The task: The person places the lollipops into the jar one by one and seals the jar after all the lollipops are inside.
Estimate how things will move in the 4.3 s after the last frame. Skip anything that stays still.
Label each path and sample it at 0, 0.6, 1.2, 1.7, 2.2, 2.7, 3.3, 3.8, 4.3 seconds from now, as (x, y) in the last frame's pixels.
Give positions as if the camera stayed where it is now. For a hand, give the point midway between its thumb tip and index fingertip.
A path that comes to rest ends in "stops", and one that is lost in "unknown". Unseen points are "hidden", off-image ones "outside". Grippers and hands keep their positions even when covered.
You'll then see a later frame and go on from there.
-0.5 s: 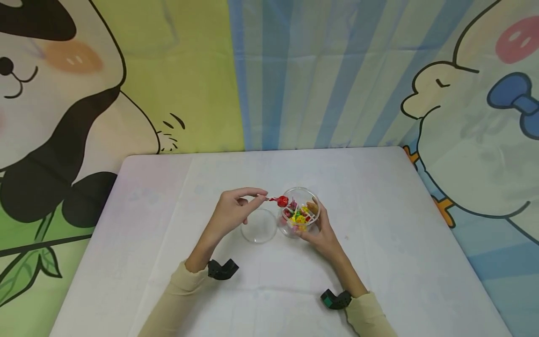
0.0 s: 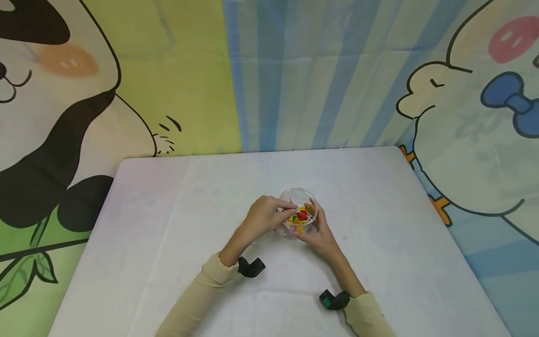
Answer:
clear round jar lid: (256, 227) (256, 227) (256, 227) (257, 227) (257, 222) (262, 209) (251, 209) (279, 204) (300, 204)
left hand: (294, 212) (295, 213) (248, 222) (253, 228) (258, 219) (261, 209) (259, 208) (284, 210) (305, 212)

